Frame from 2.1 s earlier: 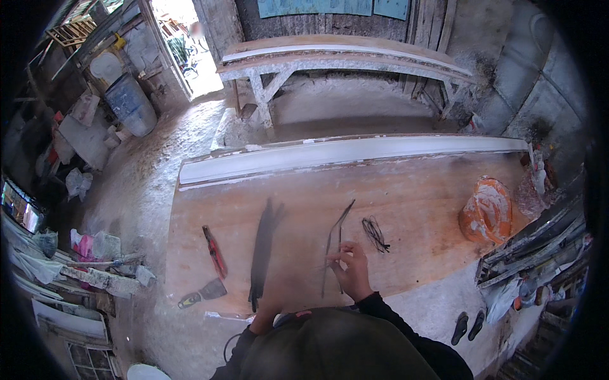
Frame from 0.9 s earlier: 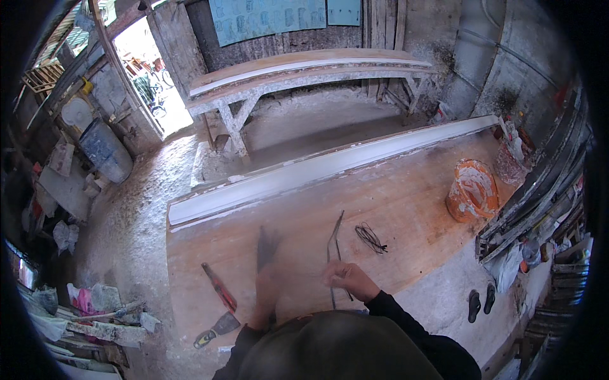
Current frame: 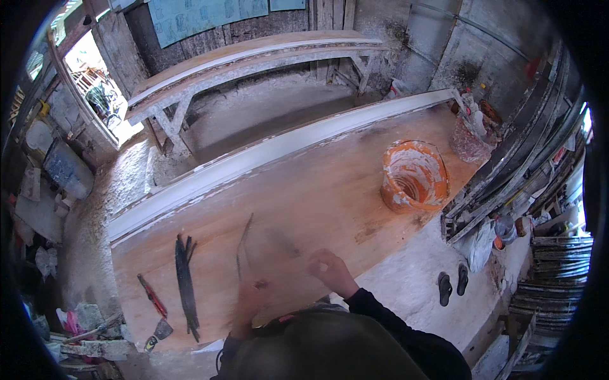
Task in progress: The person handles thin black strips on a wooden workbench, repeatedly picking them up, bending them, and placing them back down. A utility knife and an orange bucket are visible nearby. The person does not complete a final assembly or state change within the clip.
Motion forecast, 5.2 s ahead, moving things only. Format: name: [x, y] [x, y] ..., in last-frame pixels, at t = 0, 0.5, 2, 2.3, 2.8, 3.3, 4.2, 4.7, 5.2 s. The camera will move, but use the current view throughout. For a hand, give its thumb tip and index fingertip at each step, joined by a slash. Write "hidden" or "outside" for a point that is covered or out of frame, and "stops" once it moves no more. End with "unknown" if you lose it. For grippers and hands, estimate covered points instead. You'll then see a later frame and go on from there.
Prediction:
left hand: [280, 287]/[272, 285] [326, 260]/[325, 258] [335, 281]/[334, 279] [298, 257]/[297, 258] [317, 266]/[317, 265] [312, 275]/[311, 275] [318, 272]/[318, 274] [321, 282]/[317, 283] [271, 252]/[274, 253]
right hand: [308, 270]/[308, 267] [357, 267]/[355, 265] [350, 241]/[354, 240] [336, 281]/[335, 280] [333, 247]/[333, 246] [329, 244]/[328, 239] [337, 248]/[339, 244] [326, 253]/[325, 253] [304, 281]/[306, 278]

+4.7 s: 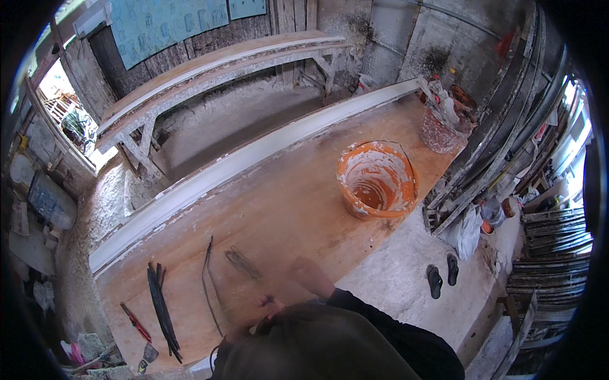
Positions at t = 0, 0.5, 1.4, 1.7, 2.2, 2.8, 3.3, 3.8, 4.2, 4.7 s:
thin black strip: [213, 283] [213, 283] hidden hidden [228, 308] [225, 272] [225, 278] [216, 282] [200, 285] [194, 306]
left hand: [281, 303]/[277, 304] [232, 275]/[235, 275] [230, 305]/[225, 306] [233, 312]/[231, 311] [209, 314]/[208, 310] [248, 290]/[249, 289] [250, 292]/[252, 291] [253, 297]/[252, 292] [240, 293]/[243, 290] [243, 296]/[242, 294]
right hand: [284, 273]/[285, 271] [266, 301]/[269, 298] [260, 269]/[263, 266] [257, 288]/[240, 275] [280, 283]/[288, 292] [259, 285]/[255, 283] [255, 289]/[254, 286] [251, 292]/[252, 289] [253, 299]/[244, 296] [253, 289]/[252, 294]

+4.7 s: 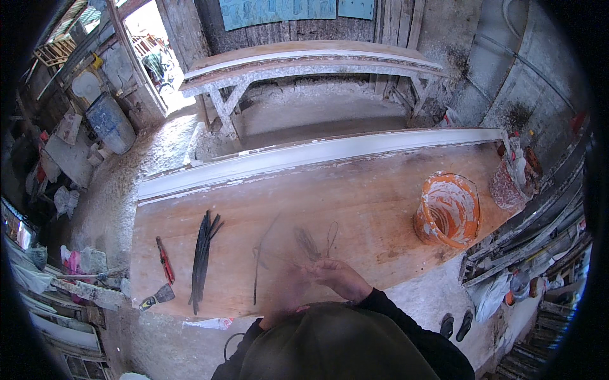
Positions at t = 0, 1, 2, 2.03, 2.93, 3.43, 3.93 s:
thin black strip: [271, 264] [318, 262] [350, 271] [349, 273] [385, 261] [393, 259] [403, 270]
left hand: [304, 272]/[304, 270] [311, 282]/[306, 274] [328, 287]/[327, 275] [331, 286]/[330, 274] [391, 258]/[389, 255] [397, 260]/[394, 258] [332, 255]/[333, 255]
right hand: [317, 268]/[314, 273] [318, 276]/[316, 274] [335, 288]/[339, 284] [338, 286]/[341, 282] [402, 254]/[395, 253] [405, 255]/[399, 254] [404, 267]/[403, 264]

